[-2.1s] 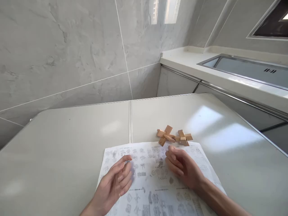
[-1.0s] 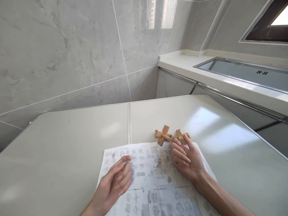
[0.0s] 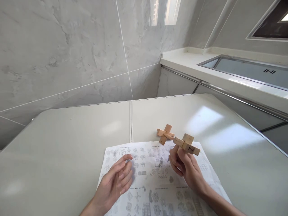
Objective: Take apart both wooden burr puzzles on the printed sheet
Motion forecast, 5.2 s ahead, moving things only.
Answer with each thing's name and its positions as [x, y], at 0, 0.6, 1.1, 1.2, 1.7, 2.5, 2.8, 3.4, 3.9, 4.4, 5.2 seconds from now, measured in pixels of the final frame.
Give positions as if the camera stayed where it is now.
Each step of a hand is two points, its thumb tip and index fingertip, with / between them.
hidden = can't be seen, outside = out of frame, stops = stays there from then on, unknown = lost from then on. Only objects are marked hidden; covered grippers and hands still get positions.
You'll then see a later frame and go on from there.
pale notched wooden block: [187, 142] [162, 175] [151, 203] [148, 200] [144, 194] [142, 190] [142, 187] [133, 169] [125, 160] [122, 158] [122, 158]
tan notched wooden block: [186, 145] [164, 173] [154, 202] [151, 199] [145, 192] [143, 187] [142, 185] [140, 180] [142, 176] [141, 175] [143, 181]
pale wooden block with black letter mark: [187, 146] [161, 167] [149, 197] [146, 195] [147, 191] [146, 190] [145, 186] [147, 178] [147, 172] [147, 171] [147, 190]
left hand: [126, 161]/[132, 161] [134, 174]/[138, 171] outside/[160, 185] outside/[157, 184] outside/[148, 176] [154, 210]/[148, 172] [153, 205]/[147, 170] [141, 178]/[137, 158] [131, 164]/[126, 149] [137, 182]/[139, 172] [137, 185]/[138, 181]
right hand: [178, 148]/[179, 165] [157, 181]/[168, 190] [154, 213]/[162, 210] [153, 214]/[156, 211] [150, 197]/[152, 193] [154, 188]/[152, 185] [154, 186]/[149, 183] [152, 180]/[151, 179] [153, 178]/[153, 176] [153, 176]/[152, 175] [155, 194]/[153, 195]

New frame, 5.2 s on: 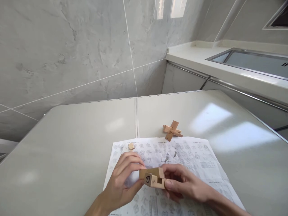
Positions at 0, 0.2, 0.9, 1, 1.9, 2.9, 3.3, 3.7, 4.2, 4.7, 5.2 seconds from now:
pale notched wooden block: [132, 148] [132, 148] [132, 148] [132, 148] [133, 154] [146, 170] [134, 162] [121, 153] [118, 153] [117, 150] [117, 150]
tan notched wooden block: [151, 173] [147, 165] [124, 149] [124, 150] [126, 157] [138, 175] [129, 167] [117, 157] [114, 157] [111, 153] [111, 153]
pale wooden block with black letter mark: [155, 181] [158, 196] [157, 154] [157, 154] [157, 154] [151, 167] [139, 160] [126, 151] [123, 150] [122, 148] [122, 148]
left hand: [144, 176]/[146, 173] [143, 172]/[142, 172] [124, 153]/[120, 160] [125, 154]/[120, 162] [137, 163]/[131, 144] [149, 178]/[149, 155] [143, 168]/[139, 149] [128, 154]/[127, 143] [126, 156]/[125, 142] [140, 175]/[129, 187] [132, 124]/[119, 141]
right hand: [163, 185]/[160, 187] [167, 197]/[162, 195] [164, 160]/[164, 162] [164, 160]/[164, 162] [162, 161]/[162, 160] [155, 176]/[157, 176] [158, 174]/[155, 178] [159, 174]/[156, 179] [159, 174]/[156, 178] [159, 172]/[155, 177] [160, 171]/[156, 175]

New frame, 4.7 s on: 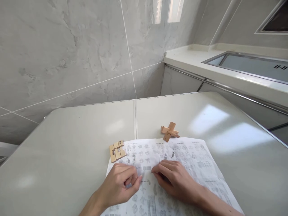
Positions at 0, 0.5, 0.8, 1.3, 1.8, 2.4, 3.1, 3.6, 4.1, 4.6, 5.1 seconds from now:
brown wooden slat with cross-shaped notch: [170, 132] [170, 132] [170, 132] [170, 132] [170, 132] [170, 132] [165, 144] [166, 169] [163, 162] [159, 173] [156, 168]
brown wooden slat with oval slot: [171, 133] [171, 133] [171, 133] [171, 133] [171, 133] [171, 133] [166, 143] [171, 168] [169, 159] [164, 170] [159, 163]
brown wooden slat with C-shaped notch: [168, 131] [168, 131] [168, 131] [168, 131] [168, 131] [168, 131] [164, 147] [166, 169] [162, 158] [157, 169] [160, 165]
left hand: [139, 175]/[128, 187] [130, 126]/[118, 142] [121, 118]/[116, 132] [128, 125]/[123, 135] [127, 126]/[122, 133] [128, 125]/[123, 132] [152, 139]/[148, 133] [168, 205]/[175, 153] [170, 192]/[168, 144] [168, 207]/[162, 154] [165, 199]/[158, 148]
right hand: [157, 172]/[153, 177] [158, 171]/[154, 175] [158, 167]/[155, 171] [170, 142]/[168, 148] [179, 133]/[171, 142] [177, 134]/[172, 140] [169, 153]/[178, 169] [178, 175]/[188, 187] [169, 163]/[174, 179] [166, 176]/[176, 187] [167, 167]/[179, 184]

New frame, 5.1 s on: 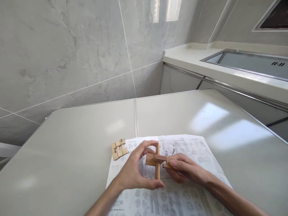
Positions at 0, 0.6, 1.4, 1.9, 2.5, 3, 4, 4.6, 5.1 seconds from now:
brown wooden slat with cross-shaped notch: [158, 163] [154, 158] [150, 150] [148, 151] [150, 149] [149, 155] stops
brown wooden slat with oval slot: [160, 158] [160, 144] [161, 146] [159, 155] [158, 158] [163, 163] [160, 163] [153, 157] [139, 143]
brown wooden slat with C-shaped notch: [161, 161] [162, 146] [163, 146] [162, 155] [162, 156] [165, 160] [168, 160] [171, 154] [162, 146]
left hand: [166, 191]/[159, 144] [160, 165]/[159, 162] [154, 151]/[151, 152] [147, 153]/[147, 155] [149, 148]/[149, 146] [171, 193]/[156, 140] [167, 187]/[156, 144] [159, 174]/[150, 139] [142, 155]/[140, 130]
right hand: [168, 162]/[179, 178] [168, 147]/[178, 167] [170, 149]/[179, 168] [167, 158]/[178, 173] [167, 161]/[178, 176] [170, 161]/[183, 175] [173, 159]/[188, 170] [178, 151]/[193, 164] [167, 148]/[172, 163]

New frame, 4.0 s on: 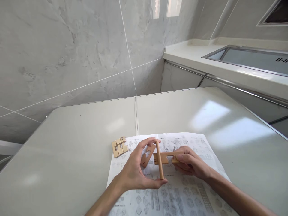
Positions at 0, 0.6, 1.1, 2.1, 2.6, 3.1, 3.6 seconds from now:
brown wooden slat with cross-shaped notch: [148, 155] [148, 155] [148, 155] [152, 158] [159, 159] [162, 161] [144, 145]
brown wooden slat with oval slot: [160, 160] [153, 155] [140, 141] [146, 158] [151, 160] [155, 167] [137, 146]
brown wooden slat with C-shaped notch: [168, 158] [171, 152] [163, 144] [169, 153] [169, 161] [169, 163] [148, 144]
left hand: [167, 185]/[156, 141] [159, 171]/[150, 137] [142, 153]/[140, 127] [149, 173]/[154, 141] [159, 176]/[161, 145] [174, 184]/[169, 144] [150, 153]/[152, 140]
right hand: [174, 157]/[188, 168] [179, 149]/[194, 162] [167, 146]/[172, 161] [170, 140]/[176, 155] [164, 148]/[165, 151] [167, 147]/[165, 149] [167, 148]/[165, 147]

